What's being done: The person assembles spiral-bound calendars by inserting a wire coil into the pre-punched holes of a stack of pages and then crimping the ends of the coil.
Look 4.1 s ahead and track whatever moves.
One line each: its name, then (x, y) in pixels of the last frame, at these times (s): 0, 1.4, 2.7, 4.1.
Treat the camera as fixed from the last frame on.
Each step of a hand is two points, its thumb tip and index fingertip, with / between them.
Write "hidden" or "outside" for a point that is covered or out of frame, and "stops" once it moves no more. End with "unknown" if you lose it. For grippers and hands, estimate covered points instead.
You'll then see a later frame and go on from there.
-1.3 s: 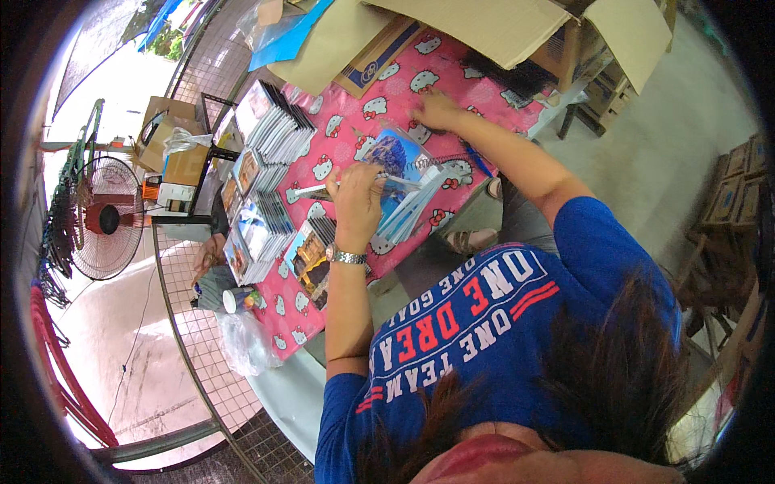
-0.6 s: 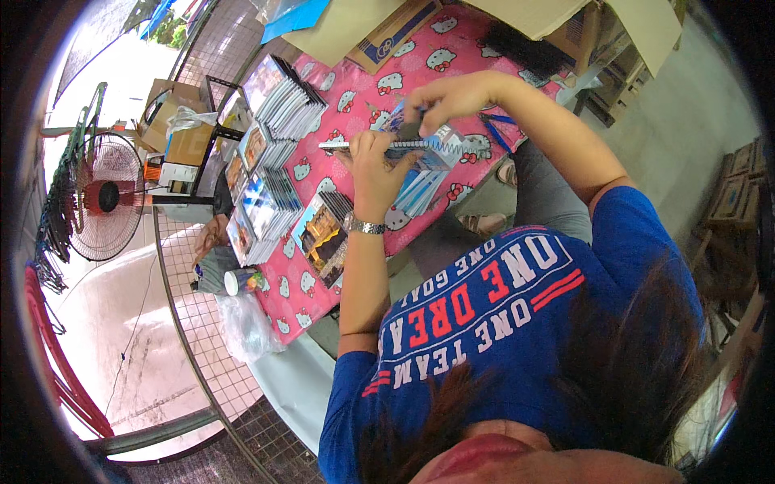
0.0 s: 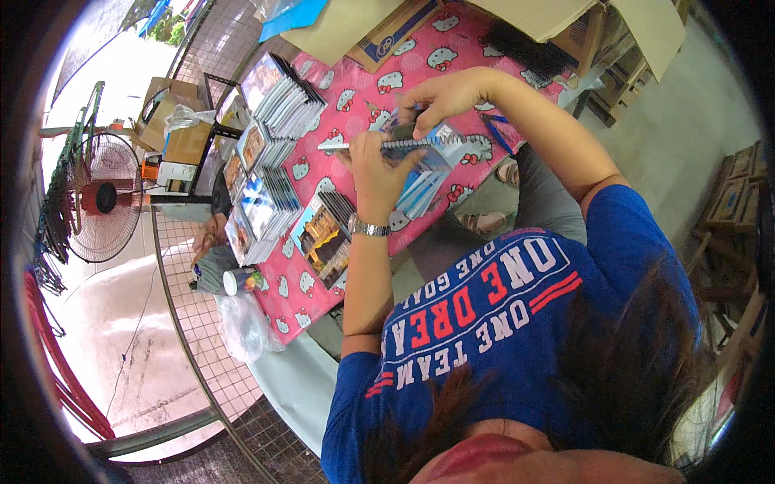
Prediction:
dark green rubber pad: (406, 128) (369, 125) (487, 92) (487, 92)
blue-handled pliers: (495, 128) hidden (494, 136) (489, 145)
booklet with yellow building cover: (394, 148) (367, 147) (371, 132) (330, 236)
black spiral wire coil: (430, 142) (418, 140) (375, 116) (355, 224)
left hand: (421, 157)/(390, 142) (374, 160)/(355, 150) (346, 157)/(343, 150) (314, 212)/(301, 202)
right hand: (412, 135)/(398, 134) (367, 131)/(356, 140) (499, 149)/(502, 119) (493, 132)/(488, 112)

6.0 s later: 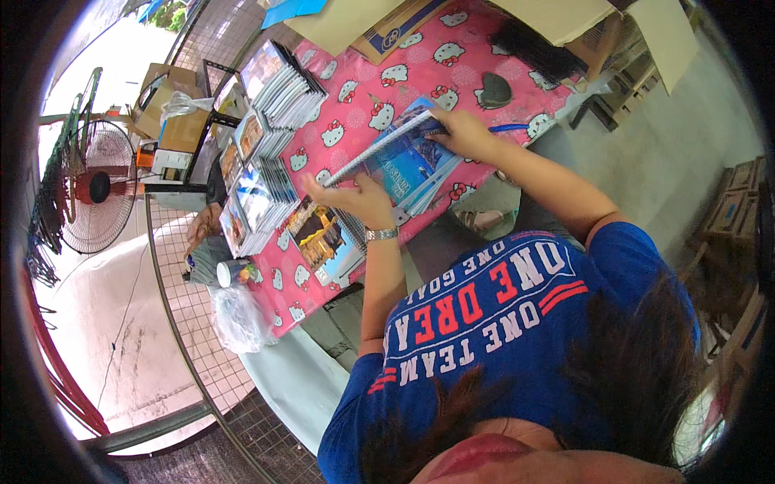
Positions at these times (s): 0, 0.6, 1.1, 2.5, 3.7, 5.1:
booklet with blue and grey photo covers: (394, 157) (413, 133) (409, 138) (415, 136) (429, 142) (422, 148)
black spiral wire coil: (455, 92) (453, 104) (434, 98) (444, 107) (439, 121) (453, 128)
left hand: (355, 165)/(324, 166) (399, 125)/(397, 111) (382, 123)/(377, 112) (408, 133)/(406, 124) (419, 133)/(415, 122) (430, 144)/(398, 135)
right hand: (427, 137)/(424, 116) (447, 98)/(434, 90) (421, 106)/(425, 99) (441, 114)/(422, 103) (442, 126)/(426, 116) (479, 106)/(474, 84)

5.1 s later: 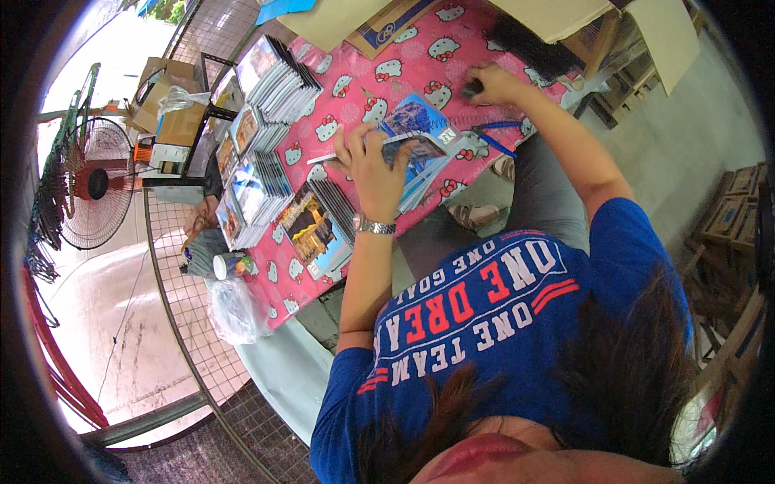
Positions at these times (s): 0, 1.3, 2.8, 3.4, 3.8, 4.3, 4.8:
dark green rubber pad: (472, 87) (420, 120) (385, 117) (361, 126) (349, 135) (481, 80) (481, 77)
booklet with blue and grey photo covers: (406, 150) (401, 151) (399, 152) (398, 152) (404, 150) (372, 127) (362, 143)
black spiral wire coil: (442, 127) (459, 134) (419, 137) (407, 139) (408, 137) (346, 120) (348, 131)
left hand: (418, 144)/(386, 134) (424, 154)/(392, 140) (388, 152)/(356, 144) (367, 159)/(345, 157) (372, 154)/(350, 151) (324, 161)/(322, 157) (327, 184)/(326, 182)
right hand: (472, 103)/(468, 80) (428, 115)/(406, 123) (375, 119)/(369, 132) (355, 132)/(358, 142) (351, 126)/(348, 136) (479, 88)/(484, 65) (383, 171)/(357, 147)

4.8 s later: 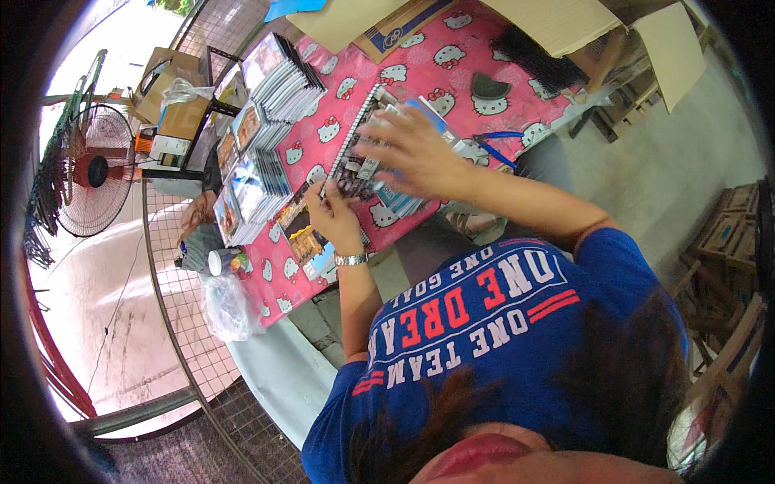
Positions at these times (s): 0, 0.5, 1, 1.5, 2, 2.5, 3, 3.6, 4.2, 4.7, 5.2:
blue-handled pliers: (496, 145) (496, 145) (466, 139) (368, 208) (486, 128) (499, 131) stops
booklet with blue and grey photo covers: (366, 145) (375, 151) (385, 145) (386, 141) (304, 233) stops
booklet with blue and grey photo covers: (406, 188) (406, 188) (406, 188) (406, 188) (406, 188) (382, 163) (382, 162) (409, 153) (365, 179) (357, 193) (396, 173)
stack of blue-covered pages: (409, 196) (409, 196) (409, 196) (409, 196) (409, 196) (392, 177) (391, 173) (419, 159) (377, 181) (361, 192) (414, 174)
black spiral wire coil: (354, 133) (361, 146) (365, 134) (370, 137) (321, 216) stops
left hand: (329, 184)/(328, 183) (354, 193)/(355, 201) (360, 177)/(354, 174) (362, 189)/(355, 179) (295, 268)/(286, 266) (300, 255)/(288, 255) (355, 168)/(358, 162) (384, 184)/(373, 180) (420, 191)/(428, 180) (453, 208)/(450, 189) (438, 205)/(436, 184)
right hand: (385, 174)/(362, 150) (407, 138)/(401, 120) (471, 157)/(469, 123) (396, 213)/(380, 185) (492, 131)/(494, 110) (453, 138)/(454, 140) (469, 115)/(469, 113) (478, 121)/(479, 126) (406, 144)/(397, 137) (393, 143)/(380, 128) (522, 71)/(521, 63)

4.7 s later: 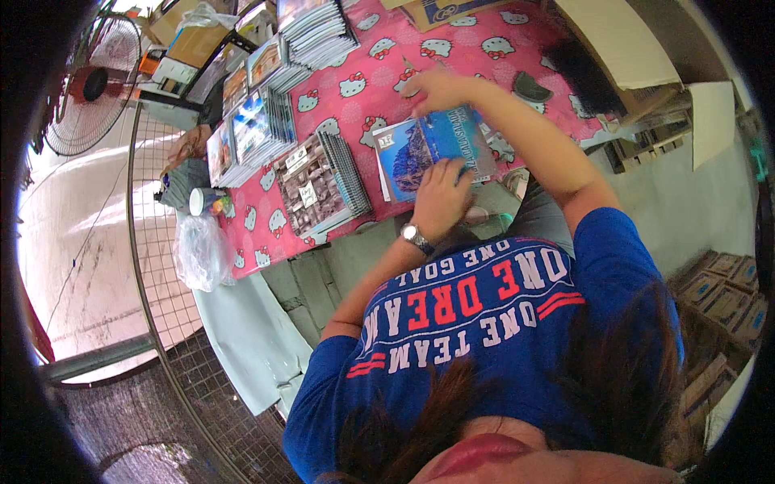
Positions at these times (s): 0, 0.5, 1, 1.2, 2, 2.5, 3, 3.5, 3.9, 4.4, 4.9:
dark green rubber pad: (530, 87) (530, 87) (530, 87) (530, 87) (530, 87) (530, 87) (530, 87) (530, 87) (519, 76) (487, 128) (470, 129)
booklet with blue and grey photo covers: (424, 154) (477, 144) (501, 139) (508, 134) (515, 132) (514, 131) (532, 132) (536, 133) (502, 137) (509, 139) (488, 135)
stack of blue-covered pages: (430, 154) (493, 152) stops
black spiral wire coil: hidden hidden (547, 75) (553, 63) (480, 112) (472, 123) (470, 125) (465, 134) (480, 145) (489, 153) (483, 149)
left hand: (470, 195)/(473, 175) (455, 188)/(459, 167) (429, 127)/(433, 112) (435, 127)/(435, 112) (447, 128)/(441, 113) (447, 136)/(442, 122) (449, 131)/(443, 118) (455, 137)/(448, 119) (446, 141)/(431, 126) (460, 158)/(440, 134) (462, 154)/(440, 128)
right hand: (421, 115)/(410, 96) (560, 83)/(560, 75) (548, 83)/(549, 73) (557, 71)/(556, 59) (489, 121)/(474, 99) (485, 123)/(463, 113) (479, 134)/(459, 116) (468, 117)/(454, 100) (508, 74)/(530, 72) (480, 141)/(457, 133) (484, 146)/(455, 133)

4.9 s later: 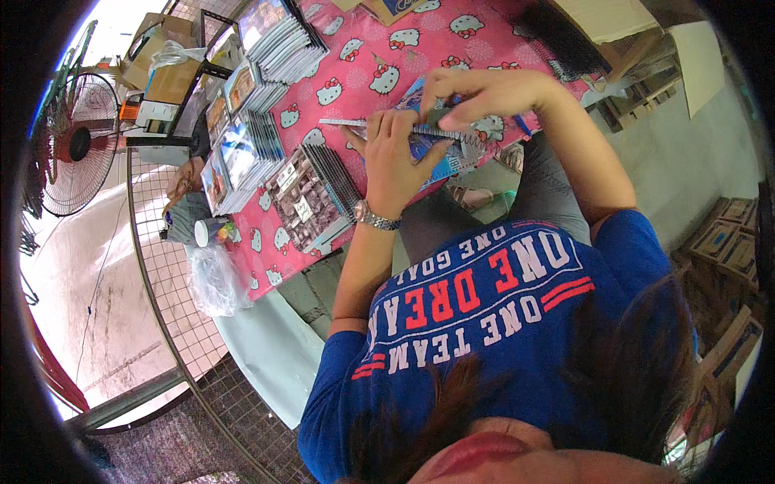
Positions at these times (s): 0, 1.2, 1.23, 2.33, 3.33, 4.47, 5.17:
dark green rubber pad: (443, 119) (435, 104) (436, 104) (382, 103) (483, 77) stops
blue-handled pliers: (521, 123) hidden hidden hidden (512, 109) (491, 103) (509, 118)
booklet with blue and grey photo covers: (414, 136) (406, 139) (407, 136) (412, 123) (397, 98) (303, 172) (304, 196)
black spiral wire coil: (460, 137) (447, 131) (447, 129) (422, 113) (379, 78) (301, 161) (322, 183)
left hand: (444, 144)/(417, 122) (429, 138)/(391, 121) (429, 136)/(389, 119) (381, 132)/(351, 128) (348, 130)/(343, 125) (260, 162)/(255, 154) (296, 189)/(276, 189)
right hand: (459, 133)/(429, 126) (415, 116)/(402, 114) (416, 113)/(402, 114) (367, 102)/(357, 114) (513, 117)/(525, 91) (493, 121)/(483, 93) (528, 48)/(534, 47)

